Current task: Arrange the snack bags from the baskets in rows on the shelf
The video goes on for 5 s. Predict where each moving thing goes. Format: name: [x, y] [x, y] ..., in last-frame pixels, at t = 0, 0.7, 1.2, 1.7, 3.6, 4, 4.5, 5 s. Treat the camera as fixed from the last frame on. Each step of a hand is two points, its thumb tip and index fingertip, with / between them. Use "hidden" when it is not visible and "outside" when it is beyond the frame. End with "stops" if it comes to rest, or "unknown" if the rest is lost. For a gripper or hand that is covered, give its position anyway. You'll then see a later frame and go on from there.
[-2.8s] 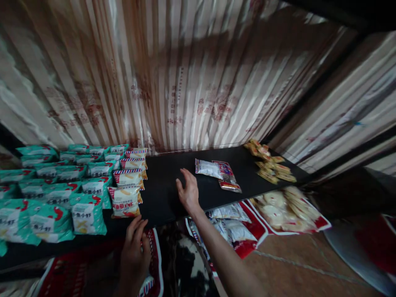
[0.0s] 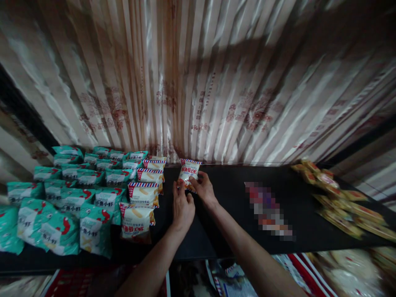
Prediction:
white snack bag with striped edges: [189, 174] [176, 162] stops
white snack bag with striped edges: hidden hidden hidden hidden outside outside outside [189, 276]
left hand: [187, 195]/[183, 183] [180, 178]/[180, 173] [177, 180]/[177, 175] [181, 199]/[184, 189] unknown
right hand: [190, 178]/[196, 173] [179, 166]/[182, 162] [177, 167]/[180, 162] [181, 168]/[185, 163] [134, 290]/[130, 279] outside outside outside/[197, 282]

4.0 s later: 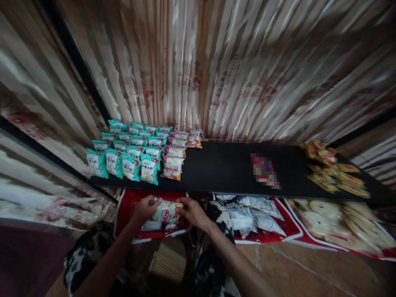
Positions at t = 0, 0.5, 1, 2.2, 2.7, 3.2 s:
white snack bag with striped edges: [167, 212] [192, 194] [208, 184] [199, 144] stops
left hand: [160, 200]/[159, 204] [184, 195]/[179, 189] [204, 178]/[198, 175] [198, 157]/[196, 151] stops
right hand: [178, 209]/[175, 204] [209, 201]/[204, 200] [223, 196]/[215, 188] [203, 151]/[203, 147] [201, 149]/[202, 145] [202, 147]/[205, 143]

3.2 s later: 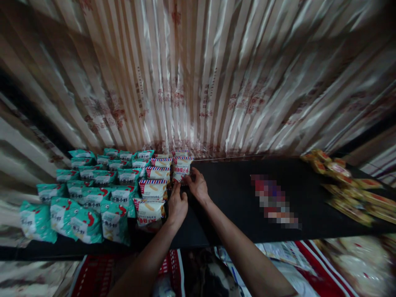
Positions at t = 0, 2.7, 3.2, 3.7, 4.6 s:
white snack bag with striped edges: hidden outside outside [169, 264] [191, 187]
right hand: [188, 176]/[192, 169] outside outside [223, 254]/[214, 228] [197, 198]/[198, 183]

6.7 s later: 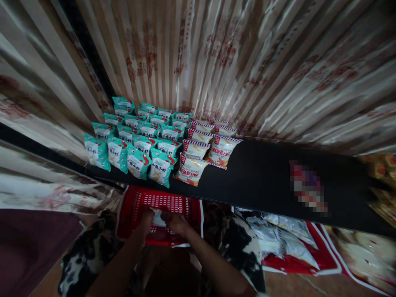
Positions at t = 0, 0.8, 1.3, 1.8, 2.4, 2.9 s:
white snack bag with striped edges: [159, 218] [167, 216] [185, 247] [213, 265] [243, 193] [226, 163]
left hand: [155, 204]/[155, 205] [159, 216]/[163, 214] [182, 290]/[188, 277] [199, 283]/[188, 251] [225, 211]/[223, 192] [222, 195]/[219, 173]
right hand: [164, 223]/[160, 222] [177, 210]/[171, 215] [196, 247]/[200, 234] [235, 285]/[226, 237] [252, 209]/[249, 188] [230, 172]/[233, 160]

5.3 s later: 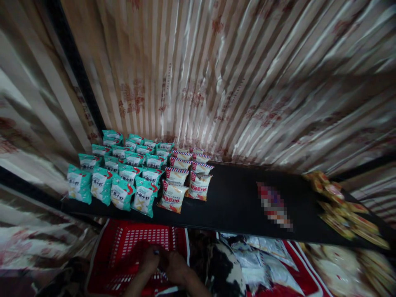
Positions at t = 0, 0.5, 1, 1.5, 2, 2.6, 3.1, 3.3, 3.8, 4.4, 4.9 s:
white snack bag with striped edges: hidden [165, 273] [198, 277] [212, 282] [236, 250] [212, 209] [204, 204] stops

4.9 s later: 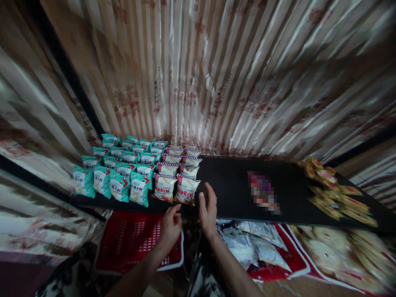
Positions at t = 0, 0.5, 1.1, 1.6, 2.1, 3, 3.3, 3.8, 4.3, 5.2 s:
left hand: [177, 217]/[181, 205] [167, 217]/[171, 202] [163, 213]/[167, 199] [156, 201]/[163, 191] [157, 186]/[163, 177] stops
right hand: [202, 194]/[205, 183] [164, 182]/[160, 171] [159, 182]/[157, 179] [159, 181]/[157, 177] [168, 173]/[163, 168] [162, 172]/[161, 165] [163, 164]/[163, 159] [169, 157]/[167, 152] [166, 156]/[166, 154] [174, 152]/[173, 151]

